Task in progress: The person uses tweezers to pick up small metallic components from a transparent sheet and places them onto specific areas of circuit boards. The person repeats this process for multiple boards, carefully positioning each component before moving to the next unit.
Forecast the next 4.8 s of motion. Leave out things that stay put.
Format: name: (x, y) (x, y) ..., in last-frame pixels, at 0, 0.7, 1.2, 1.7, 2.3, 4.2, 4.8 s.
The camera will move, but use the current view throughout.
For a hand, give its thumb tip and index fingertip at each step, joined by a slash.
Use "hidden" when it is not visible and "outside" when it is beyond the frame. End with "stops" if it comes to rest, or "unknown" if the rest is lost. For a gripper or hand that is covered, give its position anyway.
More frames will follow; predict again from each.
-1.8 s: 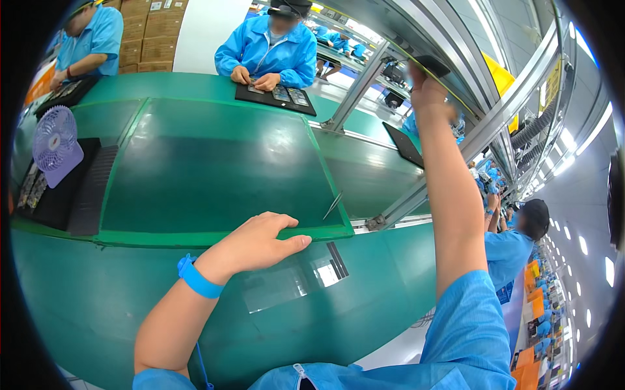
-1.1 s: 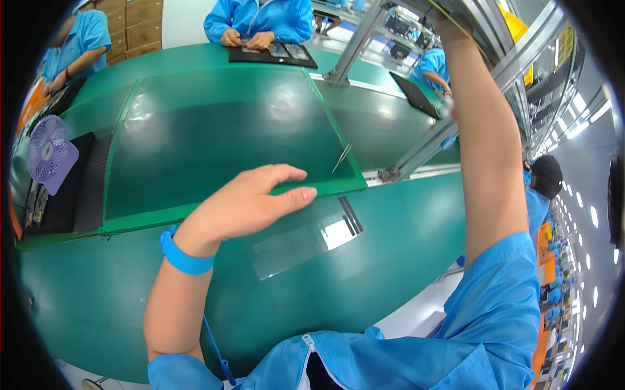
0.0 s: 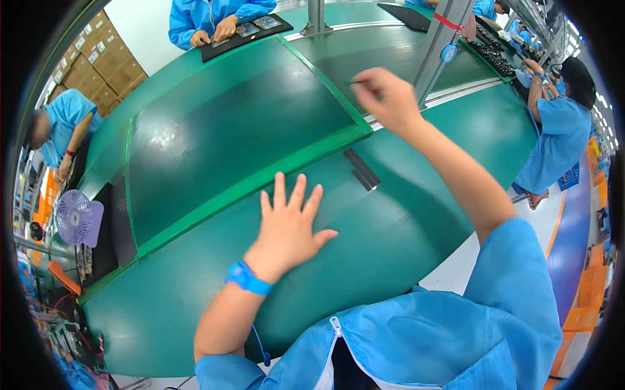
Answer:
metal tweezers: (363, 84) (417, 112) (396, 126) (392, 142) (378, 163) (371, 157) (368, 157)
transparent sheet with black strips: (327, 200) (344, 213) stops
small dark square pad: hidden (362, 126) (355, 146) (346, 163) (335, 189) (353, 170) (348, 177)
left hand: (332, 233)/(316, 187) (353, 254)/(340, 208) (353, 255)/(344, 209) (330, 230)/(328, 216) (331, 228)/(330, 210) unknown
right hand: (362, 87)/(363, 86) (415, 118)/(409, 114) (402, 128)/(400, 127) (397, 148)/(396, 144) (382, 171)/(382, 165) (382, 143)/(381, 147) (377, 149)/(379, 151)

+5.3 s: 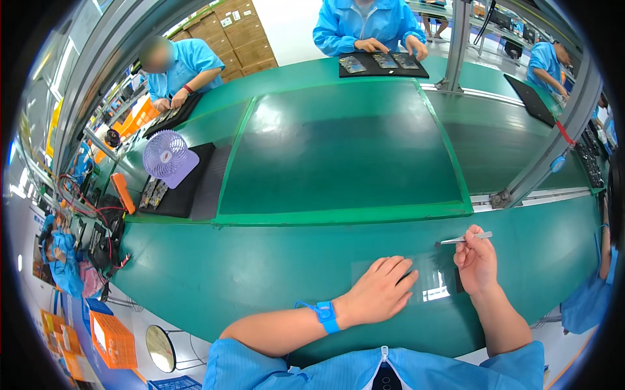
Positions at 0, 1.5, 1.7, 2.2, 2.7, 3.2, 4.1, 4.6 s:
metal tweezers: (467, 238) (479, 235) (479, 234) (480, 234) (480, 231) (477, 235) (475, 232) (489, 222)
small dark square pad: (437, 244) (450, 246) (449, 246) (452, 243) (451, 244) (449, 245) hidden hidden
right hand: (474, 229)/(472, 225) (483, 224)/(479, 222) (482, 225)/(478, 223) (482, 225)/(479, 221) (483, 226)/(478, 223) (480, 226)/(476, 223) (478, 225)/(474, 219) (495, 216)/(488, 207)

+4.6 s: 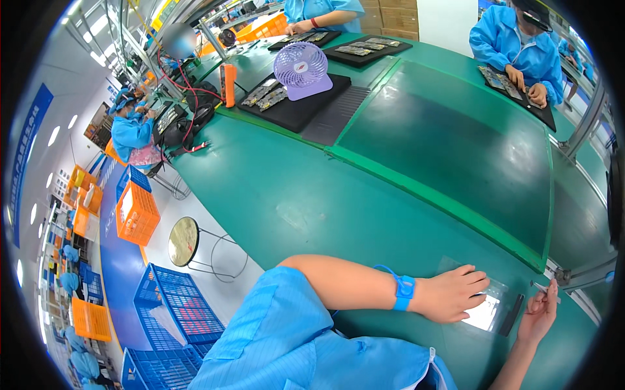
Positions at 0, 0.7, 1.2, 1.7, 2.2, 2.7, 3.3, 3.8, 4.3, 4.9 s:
metal tweezers: (546, 292) (539, 289) (538, 294) (548, 294) (550, 294) (547, 295) (505, 256) (501, 242) (504, 237) (499, 283)
black tray with three circuit boards: (518, 95) (518, 95) (518, 95) (518, 95) (516, 140) (487, 199) (440, 244) stops
small dark square pad: hidden hidden (519, 285) (529, 283) (532, 280) (528, 284) (468, 258) (466, 259) (469, 258) (466, 266)
left hand: (464, 318)/(483, 297) (461, 315)/(482, 296) (461, 314)/(482, 297) (467, 187)/(477, 176) (478, 164)/(475, 163) (402, 235)/(411, 225) (438, 308)/(456, 294) (447, 306)/(462, 283) stops
right hand: (553, 290)/(552, 279) (545, 287)/(547, 276) (547, 289)/(547, 281) (557, 290)/(556, 282) (558, 288)/(557, 280) (556, 290)/(554, 282) (508, 250)/(510, 251) (500, 238)/(504, 236) (500, 234)/(504, 231) (501, 276)/(506, 280)

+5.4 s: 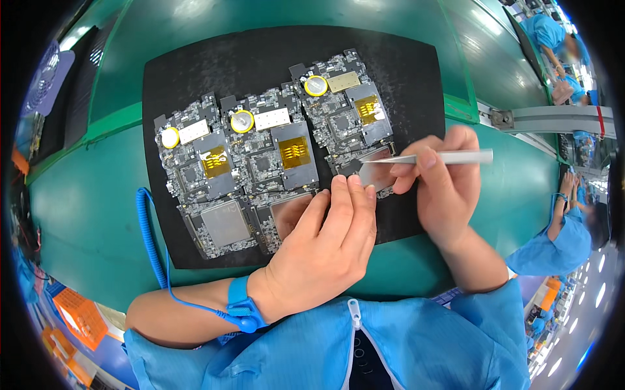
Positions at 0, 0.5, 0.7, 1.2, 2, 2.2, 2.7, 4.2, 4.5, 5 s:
metal tweezers: (430, 158) (397, 93) (397, 93) (400, 93) (402, 91) (402, 92) (401, 92) (400, 95) (413, 104) (433, 176)
right hand: (425, 149)/(443, 138) (383, 97)/(381, 78) (381, 102)/(381, 79) (380, 100)/(384, 80) (386, 100)/(389, 78) (383, 101)/(386, 79) (380, 102)/(386, 82) (382, 105)/(388, 83) (389, 122)/(400, 105) (419, 175)/(427, 168)

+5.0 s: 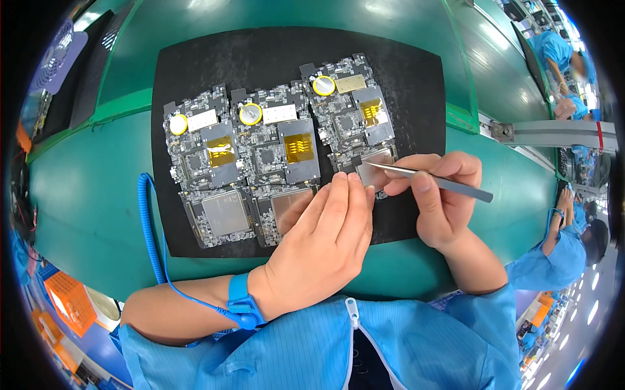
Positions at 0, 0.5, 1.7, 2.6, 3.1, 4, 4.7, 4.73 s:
metal tweezers: (430, 179) (415, 190) (493, 174) (484, 200) (494, 202) (363, 189) stops
black tray with three circuit boards: (300, 141) (300, 141) (314, 141) (300, 139) stops
small dark square pad: hidden hidden hidden (449, 199) (464, 194) (280, 198) stops
left hand: (351, 227)/(361, 193) (348, 229)/(360, 194) (356, 232)/(379, 190) (425, 251)/(442, 222) (425, 265)/(445, 227) (300, 264)/(299, 225) (296, 259)/(299, 226) (296, 258)/(298, 226)
right hand: (416, 177)/(424, 171) (392, 184)/(405, 181) (497, 171)/(497, 167) (480, 191)/(482, 193) (499, 192)/(498, 196) (348, 175)/(368, 178) stops

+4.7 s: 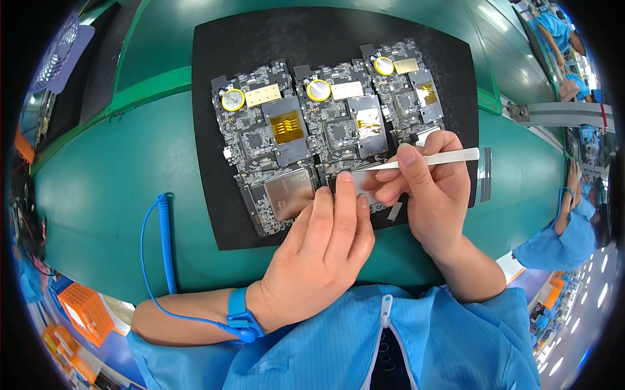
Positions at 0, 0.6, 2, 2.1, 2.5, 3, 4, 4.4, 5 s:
metal tweezers: (420, 161) (417, 184) (507, 186) (506, 185) (509, 187) (409, 167) (349, 167) (350, 168) (347, 185)
small dark square pad: hidden hidden hidden (478, 180) (482, 179) (321, 179) (267, 181) stops
left hand: (352, 238)/(358, 205) (352, 255)/(355, 208) (459, 235)/(478, 201) (460, 235)/(478, 199) (466, 240)/(481, 199) (320, 244)/(297, 203) (320, 248)/(297, 204) (316, 249)/(296, 206) (321, 261)/(297, 208)
right hand: (410, 148)/(421, 152) (397, 181)/(420, 174) (506, 177)/(507, 180) (505, 176)/(506, 180) (514, 180)/(515, 183) (407, 153)/(416, 154) (328, 159)/(353, 154) (325, 161)/(348, 155) (319, 180)/(346, 168)

